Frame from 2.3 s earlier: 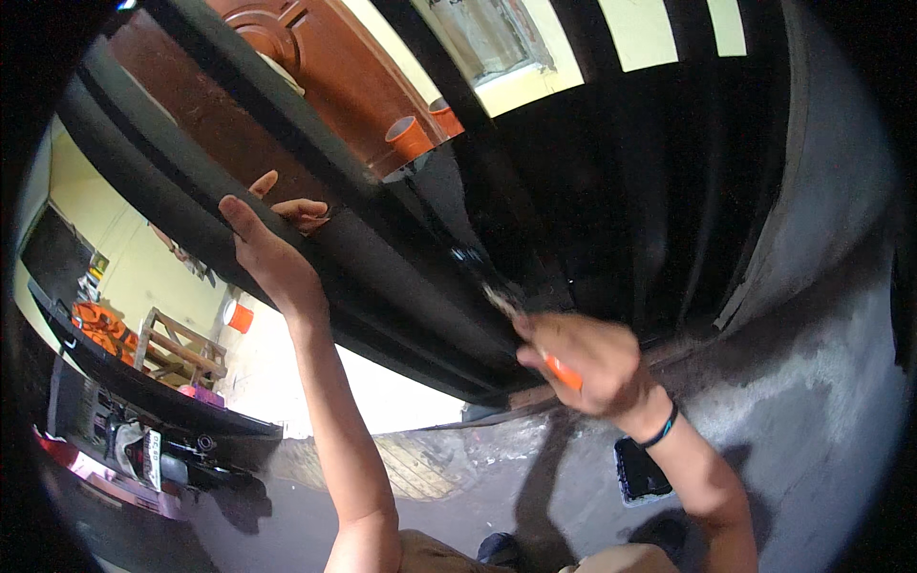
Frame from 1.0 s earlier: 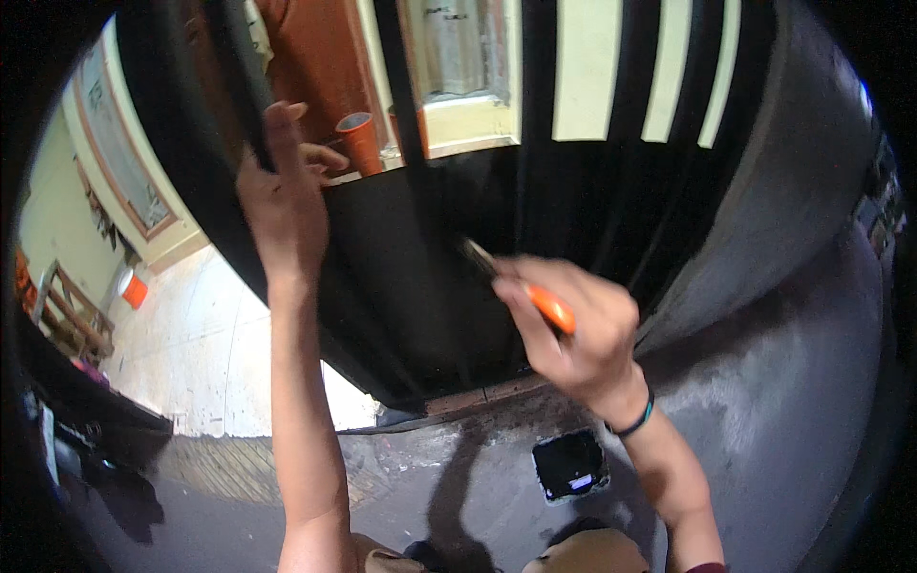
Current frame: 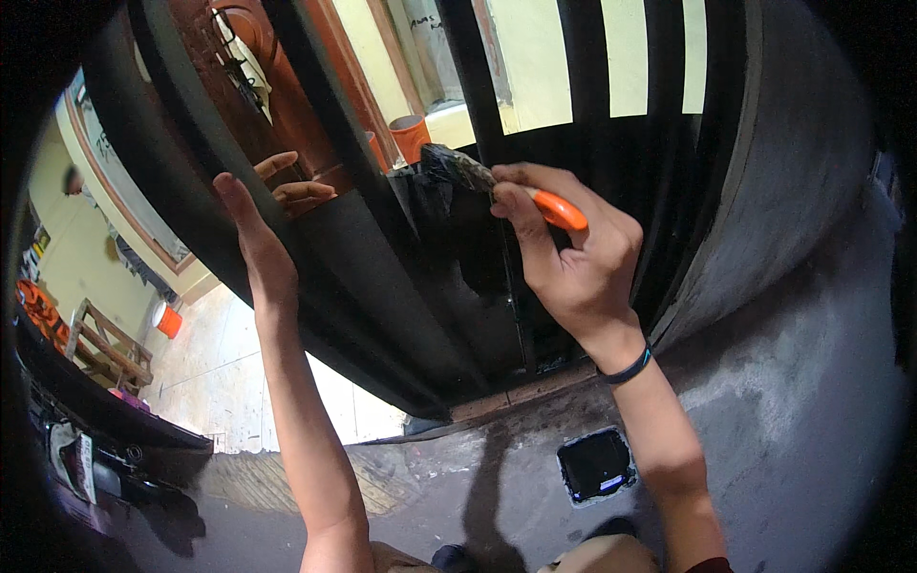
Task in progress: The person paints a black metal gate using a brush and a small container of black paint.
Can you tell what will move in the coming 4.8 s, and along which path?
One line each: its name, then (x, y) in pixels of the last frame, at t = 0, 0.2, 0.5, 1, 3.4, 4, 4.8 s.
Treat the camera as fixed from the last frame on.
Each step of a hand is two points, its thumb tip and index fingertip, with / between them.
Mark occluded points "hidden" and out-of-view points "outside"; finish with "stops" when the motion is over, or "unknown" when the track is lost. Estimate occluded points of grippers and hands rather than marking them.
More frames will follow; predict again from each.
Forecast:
paintbrush with orange handle: (502, 188) (489, 261) (488, 219) (513, 362) (621, 485) (618, 495) (536, 384)
left hand: (213, 184)/(296, 158) (219, 180)/(297, 157) (223, 173)/(300, 158) (224, 175)/(312, 154) (216, 191)/(285, 157) (200, 174)/(264, 139) (170, 197)/(229, 159)
right hand: (497, 202)/(502, 181) (487, 285)/(494, 267) (486, 263)/(484, 237) (510, 375)/(507, 355) (625, 490)/(626, 486) (624, 503)/(627, 497) (539, 385)/(531, 377)

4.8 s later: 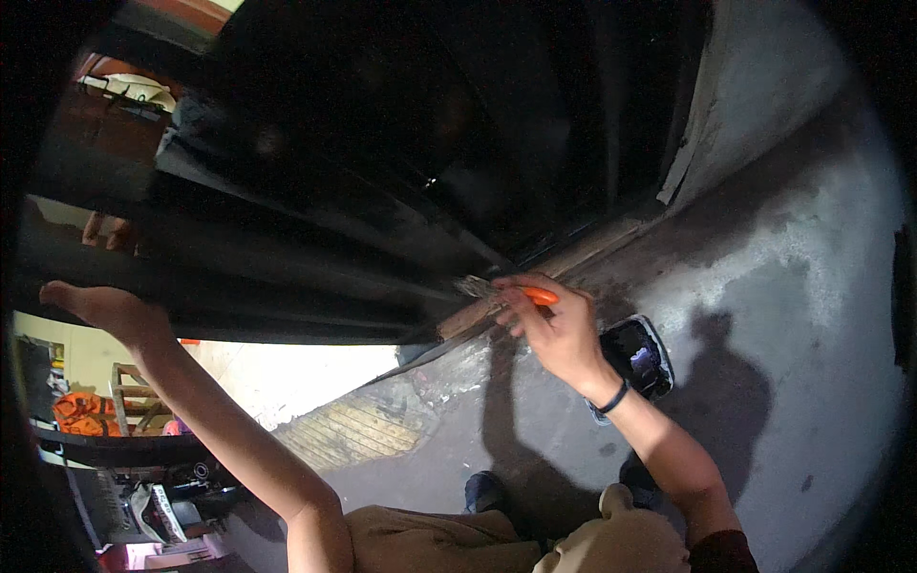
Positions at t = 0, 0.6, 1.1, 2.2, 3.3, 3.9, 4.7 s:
paintbrush with orange handle: (504, 292) (474, 285) (476, 274) (484, 281) (487, 351) (432, 310) (561, 350)
left hand: (49, 312)/(90, 220) (44, 315)/(77, 242) (43, 313)/(68, 267) (47, 303)/(70, 243) (47, 278)/(101, 178) (39, 248)/(120, 154) (68, 244)/(116, 172)
right hand: (505, 295)/(498, 282) (475, 293)/(466, 279) (475, 282)/(469, 267) (489, 280)/(483, 271) (491, 368)/(475, 350) (456, 343)/(413, 329) (610, 352)/(589, 310)

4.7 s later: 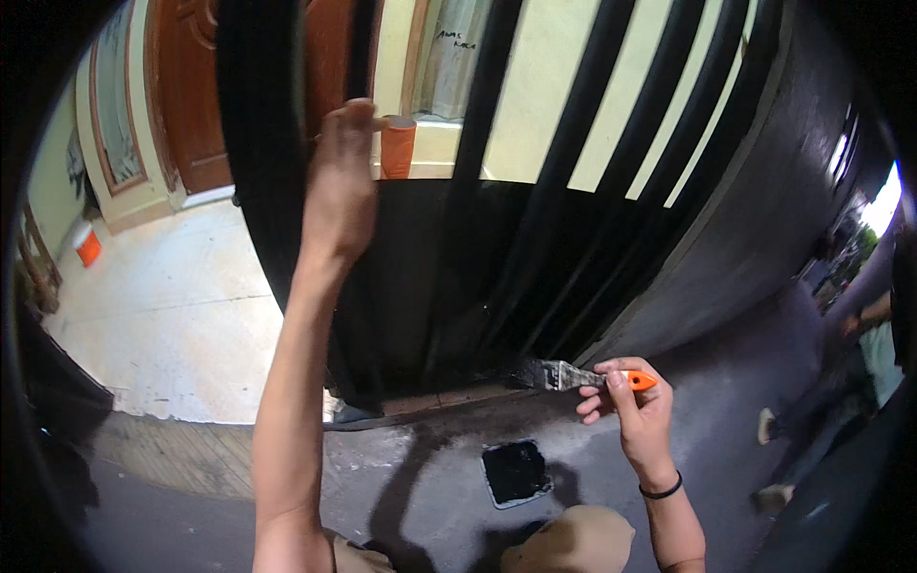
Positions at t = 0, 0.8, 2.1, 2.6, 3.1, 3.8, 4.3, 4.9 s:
paintbrush with orange handle: (587, 378) (483, 359) (533, 339) (456, 415) (465, 401) (538, 234) (587, 136) (613, 152)
left hand: (367, 100)/(372, 105) (382, 119)/(371, 125) (396, 107)/(374, 93) unknown
right hand: (612, 371)/(597, 367) (478, 377)/(469, 355) (502, 382)/(505, 363) (453, 429)/(451, 412) (458, 415)/(462, 397) (530, 273)/(533, 250) (594, 167)/(589, 154) (607, 212)/(603, 186)

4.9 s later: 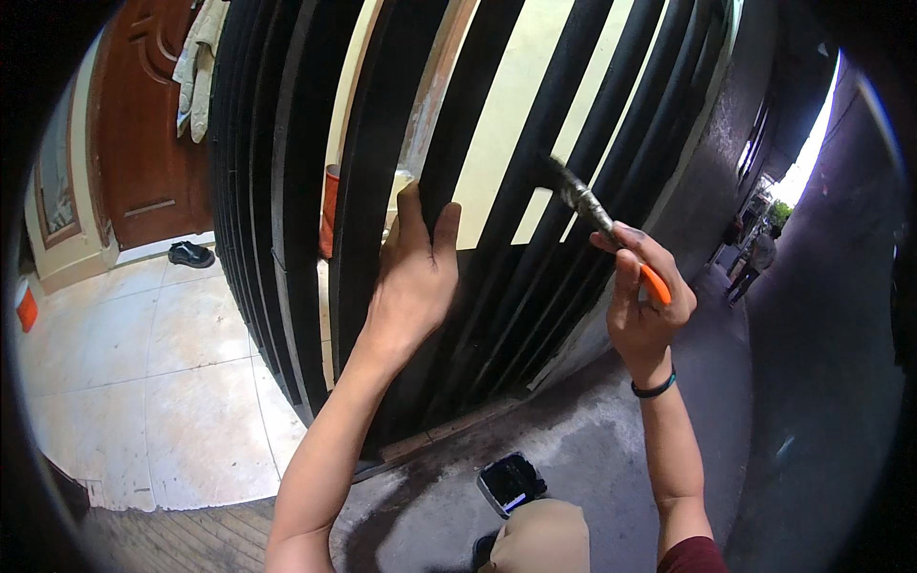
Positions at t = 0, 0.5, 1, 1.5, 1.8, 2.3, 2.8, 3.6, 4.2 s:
paintbrush with orange handle: (609, 229) (577, 289) (500, 391) (477, 404) (463, 412) (456, 424) (460, 436) (459, 427) (461, 416)
left hand: (452, 207)/(412, 184) (440, 206)/(407, 189) (378, 187)/(374, 164) (306, 176)/(277, 165) (360, 172)/(299, 165) (367, 174)/(300, 159) (344, 176)/(301, 161) (319, 207)/(303, 174) (309, 210)/(302, 179)
right hand: (604, 269)/(605, 254) (572, 339)/(572, 323) (502, 390)/(493, 386) (484, 403)/(468, 402) (471, 417)/(459, 412) (463, 429)/(455, 424) (462, 440)/(463, 432) (462, 432)/(463, 423) (457, 421)/(458, 415)

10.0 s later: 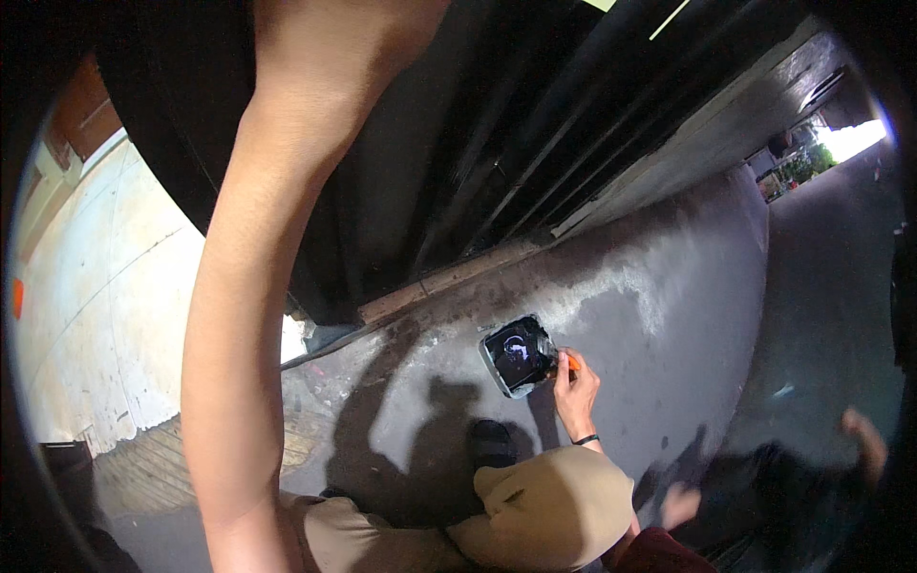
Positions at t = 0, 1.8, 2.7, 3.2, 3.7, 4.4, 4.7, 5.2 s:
paintbrush with orange handle: (556, 358) (545, 360) (546, 366) (635, 305) (593, 106) (635, 87) (512, 220) (585, 147)
right hand: (560, 355)/(560, 352) (542, 375)/(548, 365) (544, 374)/(548, 367) (663, 319)/(646, 312) (588, 98)/(606, 91) (626, 112)/(626, 90) (523, 236)/(512, 216) (584, 160)/(585, 144)

